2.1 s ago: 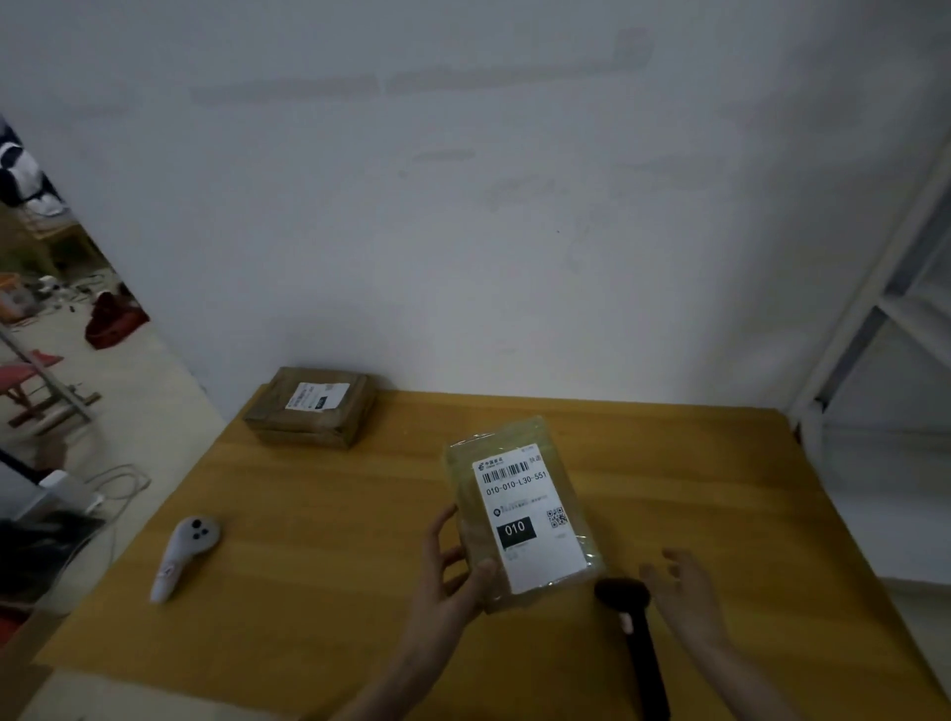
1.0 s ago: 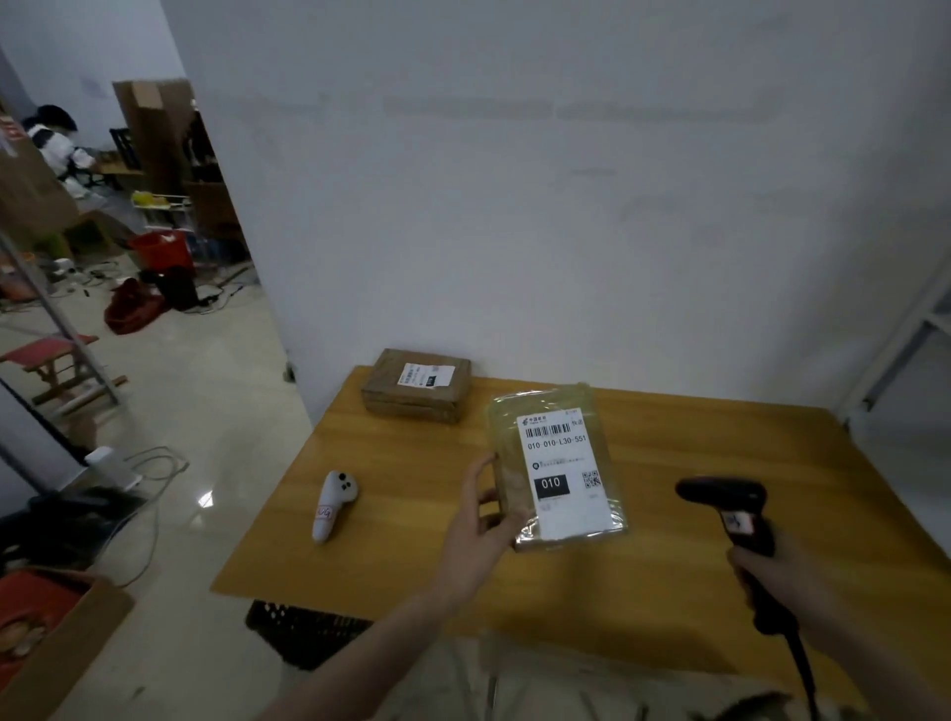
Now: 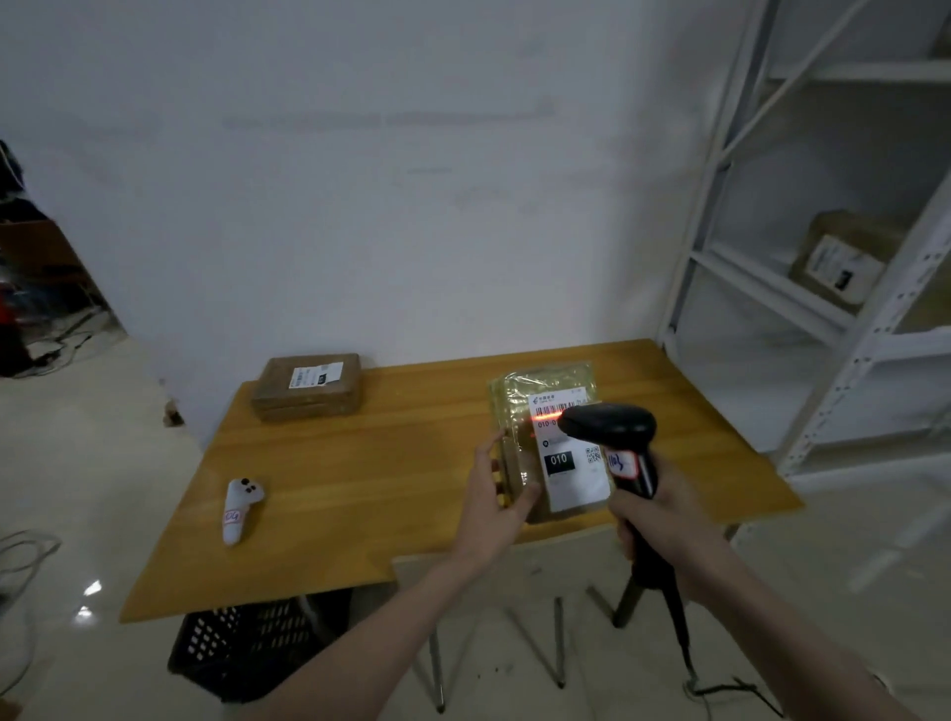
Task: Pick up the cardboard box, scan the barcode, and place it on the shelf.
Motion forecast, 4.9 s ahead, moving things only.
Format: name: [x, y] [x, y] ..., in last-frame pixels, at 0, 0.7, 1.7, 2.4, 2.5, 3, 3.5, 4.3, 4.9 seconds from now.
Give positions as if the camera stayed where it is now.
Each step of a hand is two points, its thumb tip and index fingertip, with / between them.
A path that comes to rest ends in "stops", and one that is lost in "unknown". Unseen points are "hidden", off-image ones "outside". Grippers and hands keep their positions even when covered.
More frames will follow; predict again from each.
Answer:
small yellow-taped box labeled 010: [553, 442] [717, 412] [691, 350] outside outside outside outside outside outside
black corded barcode scanner: [627, 465] [832, 465] [699, 457] stops
left hand: [544, 479]/[512, 426] [678, 453]/[646, 409] [678, 380]/[640, 367] outside outside outside outside outside outside
right hand: [610, 505]/[604, 461] [812, 485]/[814, 475] [678, 436]/[675, 450] outside outside outside outside outside outside

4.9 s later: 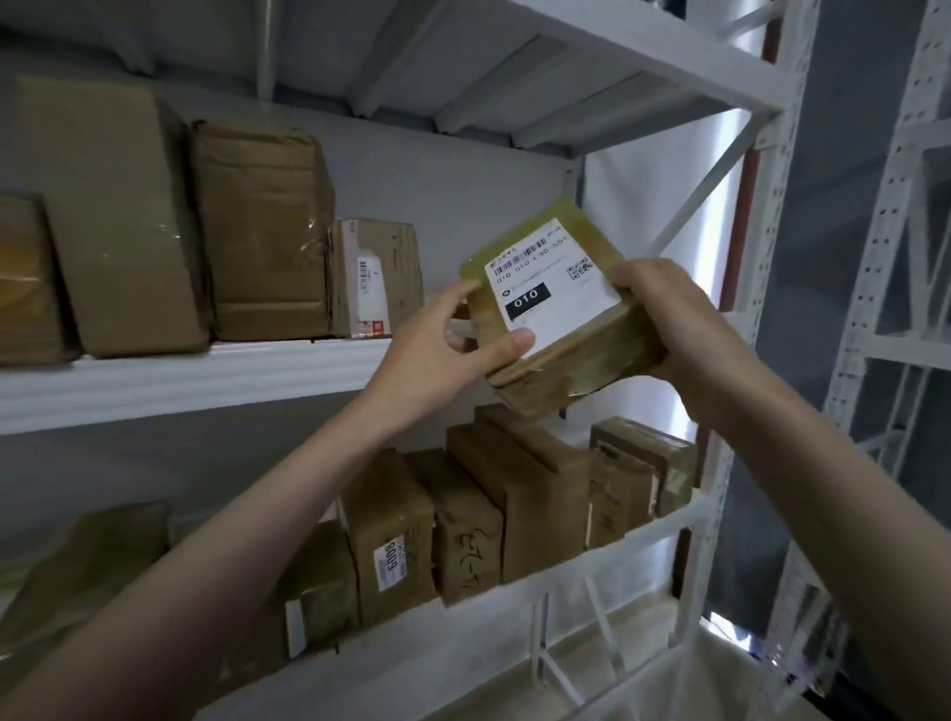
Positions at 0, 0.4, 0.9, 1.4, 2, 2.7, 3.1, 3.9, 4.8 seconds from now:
small yellow-taped box labeled 010: [562, 309] [514, 267] [459, 268] [486, 274] hidden hidden hidden hidden hidden
left hand: [530, 330]/[494, 263] [527, 305]/[468, 263] [438, 301]/[415, 236] [293, 534]/[274, 480] unknown
right hand: [607, 266]/[601, 277] [529, 190]/[524, 223] [454, 245]/[464, 207] [400, 409]/[373, 373] outside unknown

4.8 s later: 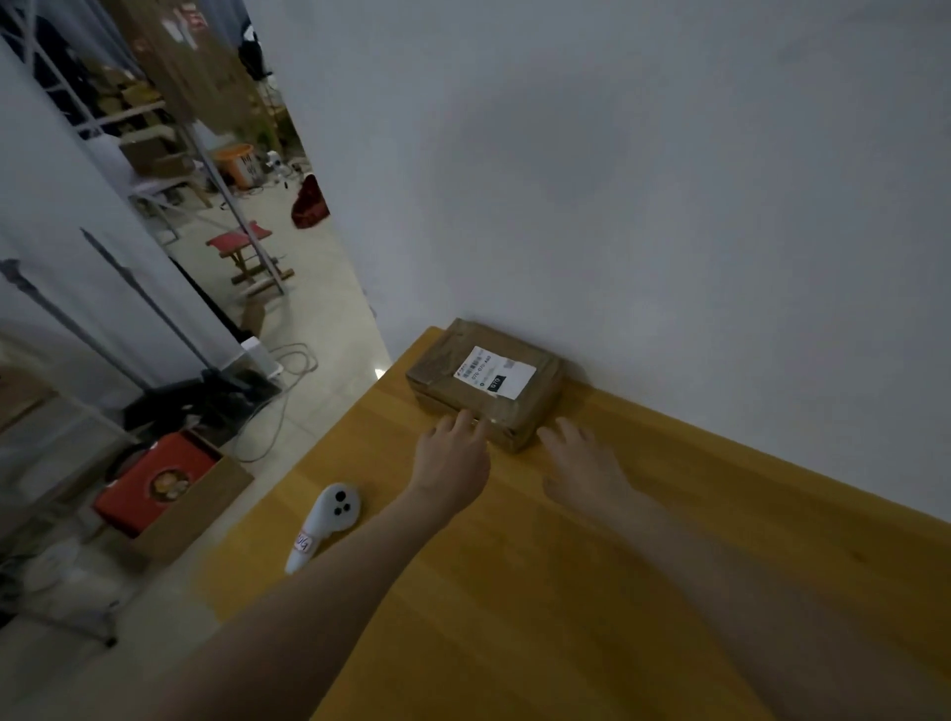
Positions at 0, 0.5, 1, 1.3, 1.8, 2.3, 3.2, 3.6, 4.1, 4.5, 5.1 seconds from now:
brown cardboard box labeled 070: [486, 381] [485, 379] [533, 442] [601, 553] [614, 589] [681, 594] outside outside outside outside outside
left hand: [486, 444]/[486, 416] [478, 442]/[491, 402] [508, 501]/[511, 494] [557, 618]/[556, 598] [579, 611]/[545, 533] [602, 598]/[591, 505] outside unknown
right hand: [545, 475]/[540, 426] [525, 446]/[511, 399] [540, 584]/[533, 513] [580, 693]/[572, 634] [647, 621]/[668, 598] [747, 718]/[822, 643] unknown

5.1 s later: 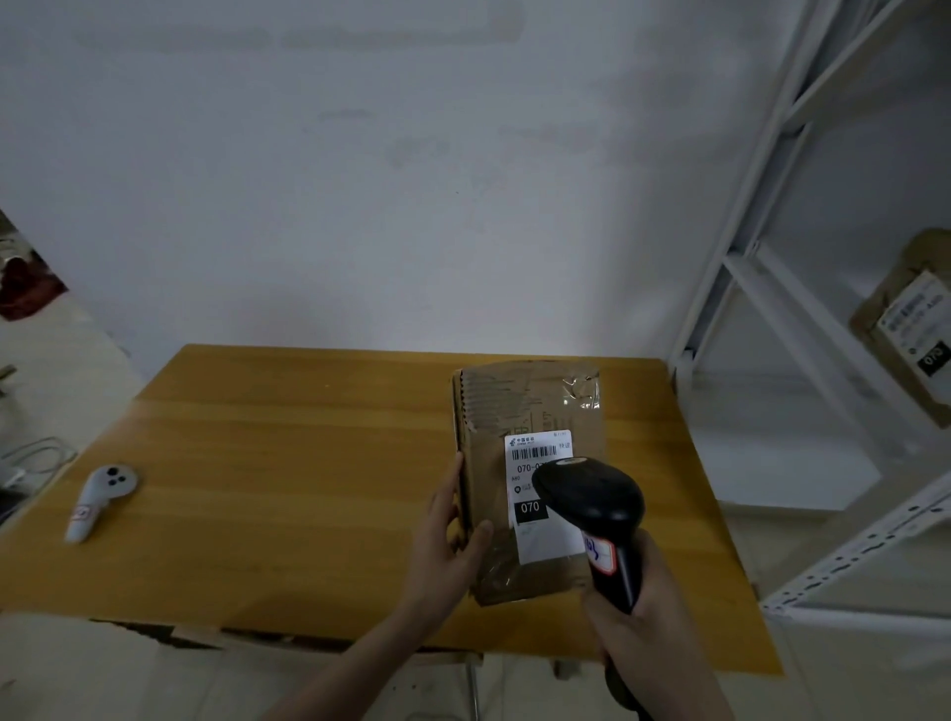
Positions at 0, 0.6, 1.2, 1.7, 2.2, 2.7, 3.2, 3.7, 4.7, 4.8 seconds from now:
brown cardboard box labeled 070: [530, 479] [539, 484] [504, 486] [488, 490] [520, 535] outside hidden hidden hidden hidden
black corded barcode scanner: [602, 535] [616, 539] [632, 541] [612, 529] [614, 533] [616, 538] [616, 538] hidden hidden hidden
left hand: [495, 515]/[459, 451] [498, 525]/[467, 458] [471, 524]/[431, 464] [450, 532]/[412, 469] [446, 574]/[416, 498] outside unknown
right hand: [577, 601]/[585, 558] [593, 603]/[604, 557] [626, 560]/[629, 565] [601, 517]/[634, 507] [585, 566]/[610, 492] outside unknown

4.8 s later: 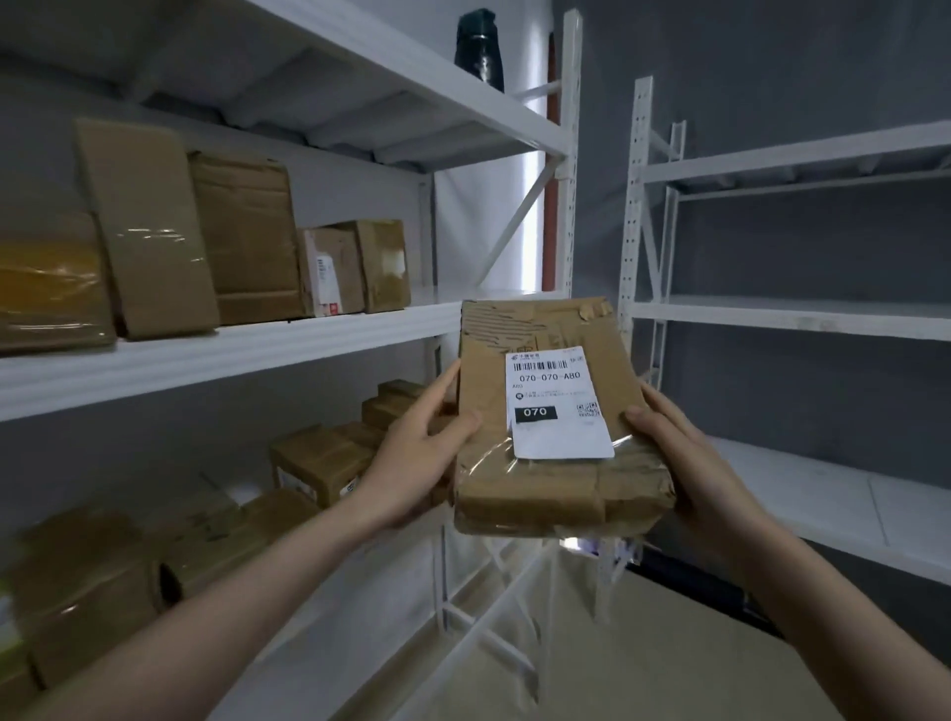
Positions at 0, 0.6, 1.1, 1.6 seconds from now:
brown cardboard box labeled 070: [557, 418] [496, 275] [460, 274] [453, 279]
left hand: [479, 410]/[469, 350] [470, 239]/[460, 263] [451, 286]/[430, 259] [437, 279]/[418, 247]
right hand: [624, 408]/[617, 371] [514, 251]/[510, 269] [482, 233]/[460, 255] [473, 263]/[454, 271]

